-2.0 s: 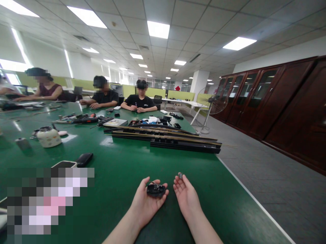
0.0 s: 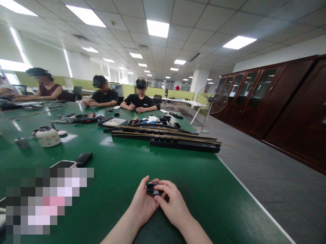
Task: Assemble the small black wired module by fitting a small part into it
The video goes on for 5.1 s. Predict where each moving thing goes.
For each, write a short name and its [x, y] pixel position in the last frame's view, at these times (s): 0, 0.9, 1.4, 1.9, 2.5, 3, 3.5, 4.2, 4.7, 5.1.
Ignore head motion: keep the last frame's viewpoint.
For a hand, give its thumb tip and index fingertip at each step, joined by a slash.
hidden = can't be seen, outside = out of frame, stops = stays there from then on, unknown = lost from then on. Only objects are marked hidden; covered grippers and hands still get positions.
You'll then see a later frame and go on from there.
small grey insert part: [157, 192] [157, 191] [157, 191] [157, 191] [157, 191] [157, 191] [158, 190] [156, 192] [162, 183] [167, 178]
right hand: [159, 198]/[154, 189] [162, 185]/[157, 182] [162, 185]/[157, 182] [163, 185]/[157, 183] [162, 184]/[157, 183] [163, 184]/[157, 182] [159, 194]/[156, 188] [158, 197]/[155, 190] [161, 185]/[162, 181] [169, 179]/[169, 175]

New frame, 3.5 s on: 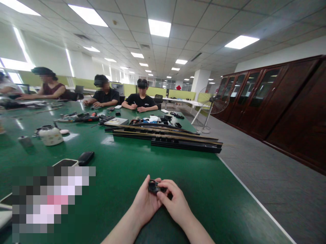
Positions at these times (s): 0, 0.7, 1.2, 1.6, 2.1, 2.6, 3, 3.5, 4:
small grey insert part: [159, 190] [158, 191] [164, 183] [169, 178] [174, 175] stops
right hand: [160, 194]/[157, 187] [160, 197]/[156, 190] [163, 185]/[163, 181] [171, 179]/[170, 175] [176, 176]/[175, 174] [180, 174]/[176, 174] [180, 174]/[177, 174] [180, 174]/[176, 174] [177, 176]/[176, 173]

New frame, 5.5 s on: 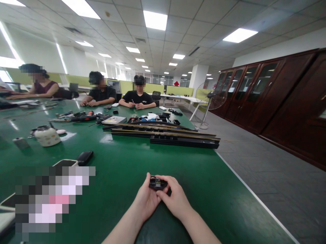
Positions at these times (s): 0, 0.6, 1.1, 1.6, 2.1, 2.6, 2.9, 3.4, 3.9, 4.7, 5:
left hand: [153, 174]/[159, 177] [149, 173]/[158, 176] [150, 172]/[157, 175] [150, 172]/[156, 175] [151, 171]/[157, 173] [151, 171]/[155, 172] [149, 171]/[155, 173] [150, 171]/[155, 172] [150, 172]/[155, 173] [151, 169]/[158, 170] [152, 168]/[158, 169]
right hand: [161, 193]/[157, 178] [160, 190]/[156, 177] [159, 189]/[156, 176] [159, 188]/[156, 175] stops

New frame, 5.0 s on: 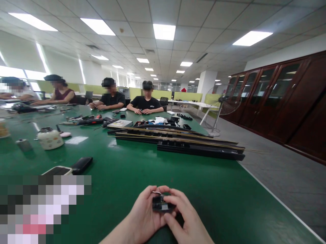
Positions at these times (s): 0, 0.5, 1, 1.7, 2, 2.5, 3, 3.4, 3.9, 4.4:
small grey insert part: [165, 207] [165, 209] [170, 204] [181, 189] [184, 188] [181, 189] [168, 206] [166, 208] [166, 208] [164, 206]
right hand: [169, 216]/[163, 201] [170, 216]/[163, 207] [173, 210]/[169, 202] [184, 195]/[182, 185] [187, 190]/[185, 183] [183, 193]/[182, 185] [171, 212]/[167, 203] [170, 214]/[165, 207] [170, 213]/[165, 204] [171, 212]/[166, 193]

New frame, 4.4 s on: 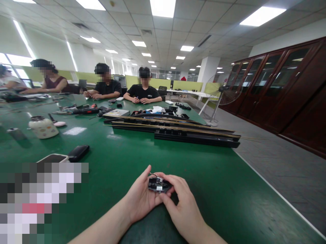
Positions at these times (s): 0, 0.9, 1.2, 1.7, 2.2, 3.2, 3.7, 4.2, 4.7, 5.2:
small grey insert part: [159, 188] [161, 183] [159, 182] [159, 184] [162, 187] [168, 180] [179, 174] [180, 171] stops
left hand: [154, 167]/[164, 175] [154, 169]/[164, 170] [152, 167]/[162, 167] [152, 166]/[162, 172] [154, 168]/[165, 174] stops
right hand: [166, 194]/[161, 177] [168, 188]/[167, 176] [173, 183]/[169, 175] [175, 182]/[169, 174] [164, 194]/[162, 184] [172, 186]/[172, 179] [178, 180]/[179, 172] [181, 175]/[183, 169] stops

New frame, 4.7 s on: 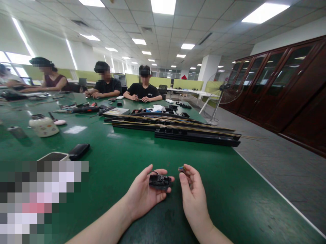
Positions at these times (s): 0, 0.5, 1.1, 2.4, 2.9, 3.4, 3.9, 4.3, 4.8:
small grey insert part: [181, 169] [180, 170] [178, 172] [166, 180] [162, 186] [159, 183] stops
right hand: [182, 174]/[183, 166] [182, 174]/[182, 166] [178, 176]/[178, 170] [169, 187]/[167, 179] [165, 190]/[160, 182] [165, 190]/[169, 170] stops

